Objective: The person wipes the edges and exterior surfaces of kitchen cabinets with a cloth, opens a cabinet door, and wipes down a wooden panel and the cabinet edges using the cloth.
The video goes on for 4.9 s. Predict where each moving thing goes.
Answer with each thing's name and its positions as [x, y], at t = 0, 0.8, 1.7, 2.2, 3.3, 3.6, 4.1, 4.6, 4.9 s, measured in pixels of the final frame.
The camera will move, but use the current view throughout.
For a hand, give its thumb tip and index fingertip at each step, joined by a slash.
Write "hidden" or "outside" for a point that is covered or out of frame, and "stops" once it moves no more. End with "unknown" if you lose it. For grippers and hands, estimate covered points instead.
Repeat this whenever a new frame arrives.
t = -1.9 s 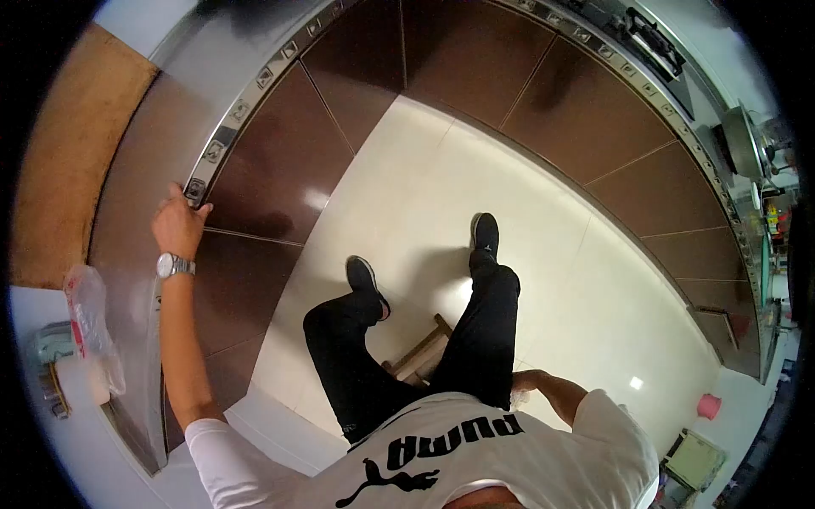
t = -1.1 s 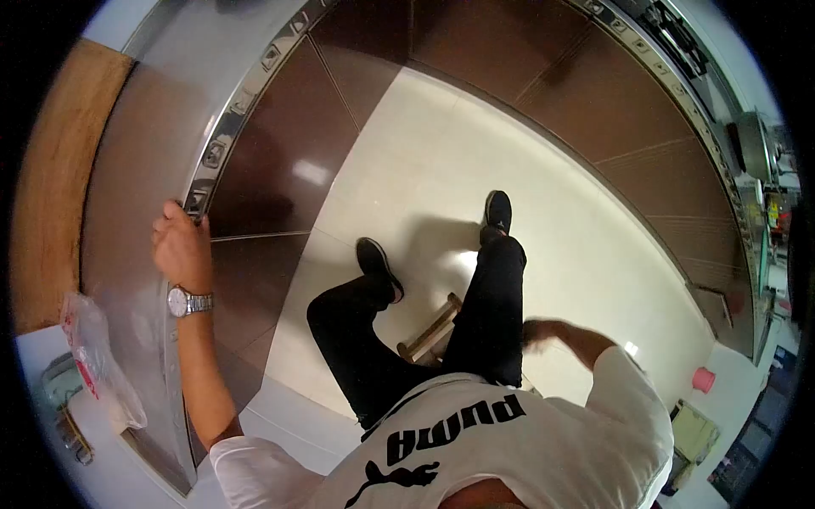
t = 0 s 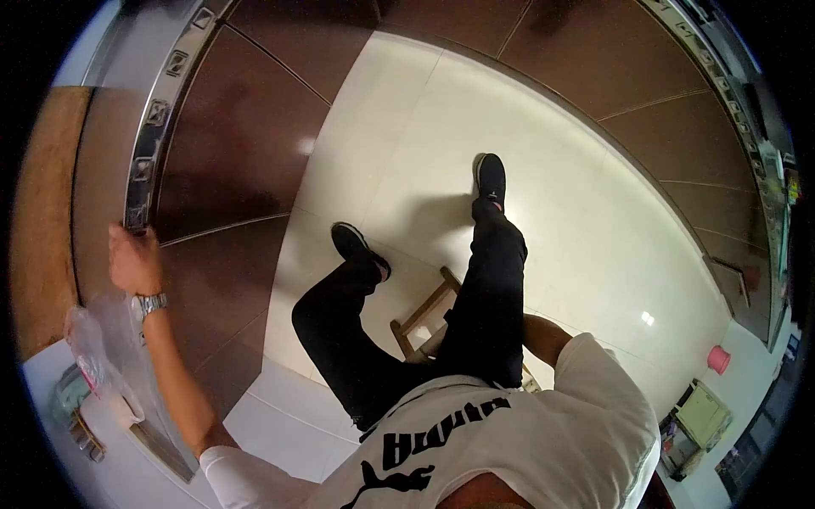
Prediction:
white cleaning cloth: hidden hidden hidden [527, 214] hidden hidden hidden hidden [416, 167]
small wooden folding stool: [429, 321] [433, 322] [437, 286] [438, 287] [459, 264] [472, 246] [447, 244] [439, 247] [440, 233]
left hand: [144, 227]/[122, 230] [133, 244]/[108, 238] [141, 265]/[117, 261] [138, 263]/[120, 265] [137, 271]/[118, 272] [137, 271]/[118, 274] [141, 269]/[121, 272] [139, 264]/[119, 271] [133, 236]/[108, 249]
right hand: [465, 328]/[473, 323] [508, 335]/[513, 337] [470, 267]/[474, 270] [506, 216]/[508, 220] [461, 269]/[466, 262] [474, 247]/[488, 248] [461, 252]/[473, 248] [431, 237]/[442, 229] [409, 164]/[401, 147]

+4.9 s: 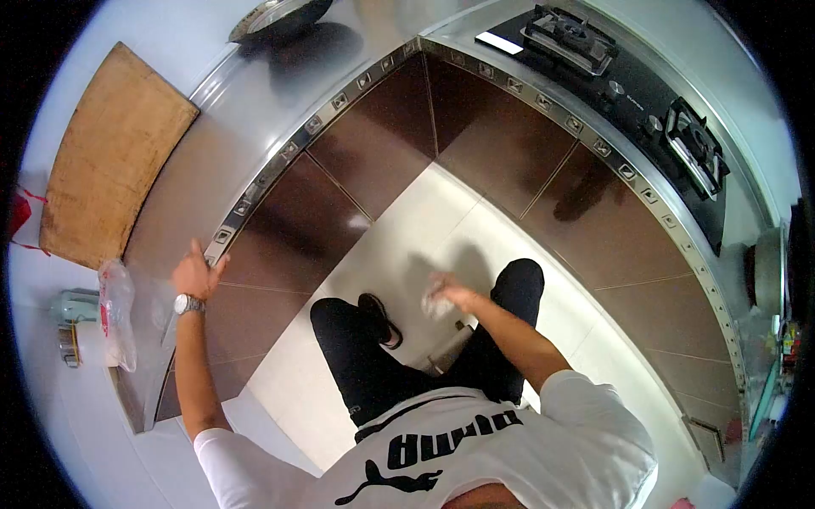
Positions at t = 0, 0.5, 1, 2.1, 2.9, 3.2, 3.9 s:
white cleaning cloth: [437, 299] [449, 259] [402, 113] [397, 85] [391, 88] [412, 80] [339, 136]
left hand: [221, 256]/[198, 250] [259, 163]/[248, 170] [263, 145]/[258, 159] stops
right hand: [432, 296]/[432, 279] [457, 243]/[451, 244] [414, 119]/[408, 102] [389, 103]/[391, 88] [383, 103]/[385, 85] [407, 80]/[417, 65] [343, 130]/[336, 124]

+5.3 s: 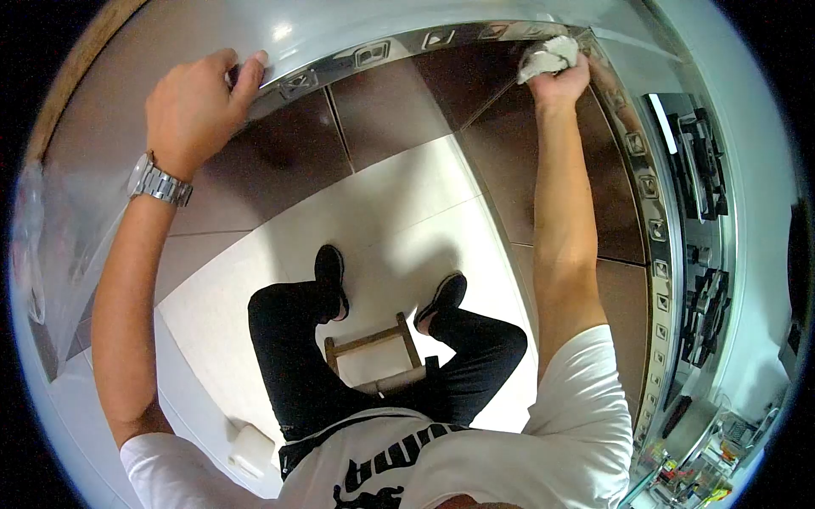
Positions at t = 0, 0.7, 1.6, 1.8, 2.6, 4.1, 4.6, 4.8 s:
white cleaning cloth: [548, 57] [318, 126] [413, 83] [328, 124] [473, 68] [316, 125] [341, 119] [441, 71]
right hand: [577, 50]/[563, 37] [327, 98]/[319, 92] [429, 63]/[418, 55] [345, 93]/[333, 83] [510, 48]/[504, 37] [346, 87]/[335, 81] [373, 81]/[361, 71] [490, 52]/[476, 35]

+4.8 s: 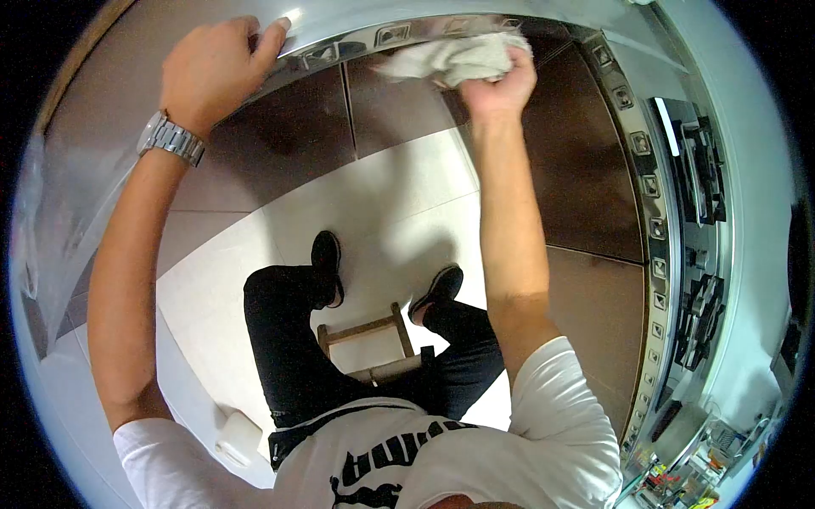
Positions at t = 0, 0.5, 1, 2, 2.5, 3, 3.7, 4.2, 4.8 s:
white cleaning cloth: [456, 59] [483, 57] [540, 55] [551, 67] [547, 67] [576, 121] [564, 87] [619, 257] [628, 231]
left hand: [283, 28]/[246, 47] [282, 27]/[247, 48] [277, 27]/[247, 43] [261, 34]/[238, 48] [259, 31]/[245, 35] [262, 37]/[253, 34] [251, 45]/[250, 27] [282, 32]/[237, 51] [279, 30]/[244, 44]
right hand: [505, 44]/[492, 27] [539, 43]/[529, 28] [544, 50]/[545, 49] [559, 78]/[573, 74] [560, 74]/[573, 68] [586, 145]/[601, 149] [577, 111]/[583, 108] [609, 271]/[618, 279] [647, 257]/[647, 250]

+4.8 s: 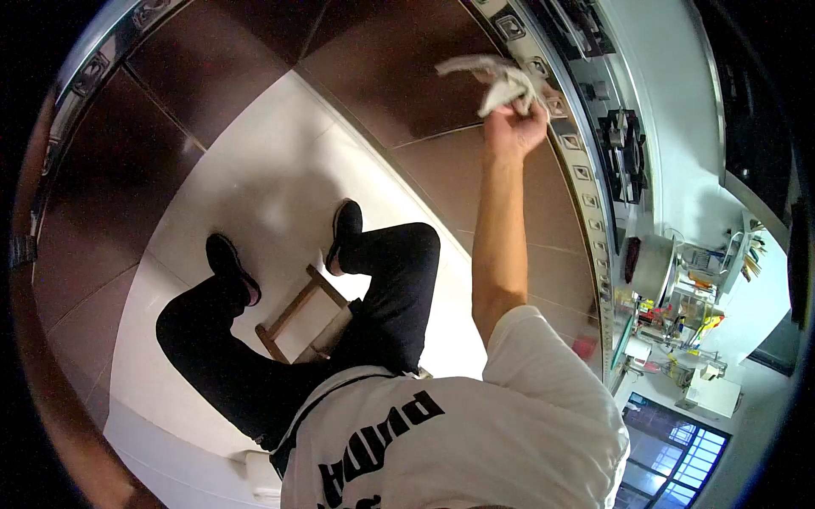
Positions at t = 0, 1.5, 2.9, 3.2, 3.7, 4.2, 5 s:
white cleaning cloth: [503, 84] [436, 5] outside outside [512, 108] [446, 23] hidden
right hand: [537, 102]/[533, 95] [468, 6]/[466, 2] outside outside [541, 121]/[539, 107] [477, 21]/[472, 13] outside

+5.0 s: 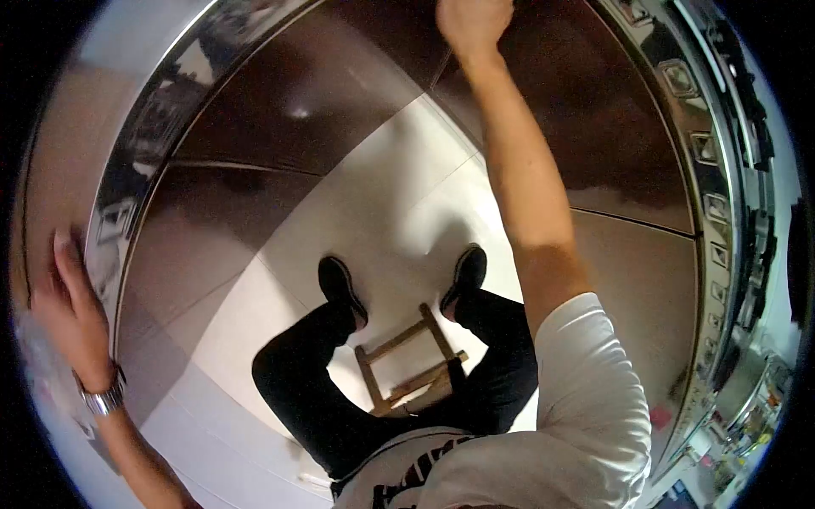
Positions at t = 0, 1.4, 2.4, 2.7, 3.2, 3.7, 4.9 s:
white cleaning cloth: hidden [421, 6] [358, 141] [330, 117] [373, 23] [399, 87] [328, 175]
left hand: [64, 243]/[60, 230] [50, 269]/[50, 265] [51, 278]/[42, 261] [63, 240]/[69, 243] [64, 238]/[72, 241] [52, 265]/[58, 256] unknown
right hand: outside [348, 52]/[381, 19] [357, 127]/[351, 135] [337, 137]/[345, 131] [369, 25]/[395, 5] [412, 83]/[390, 78] [348, 143]/[343, 149]

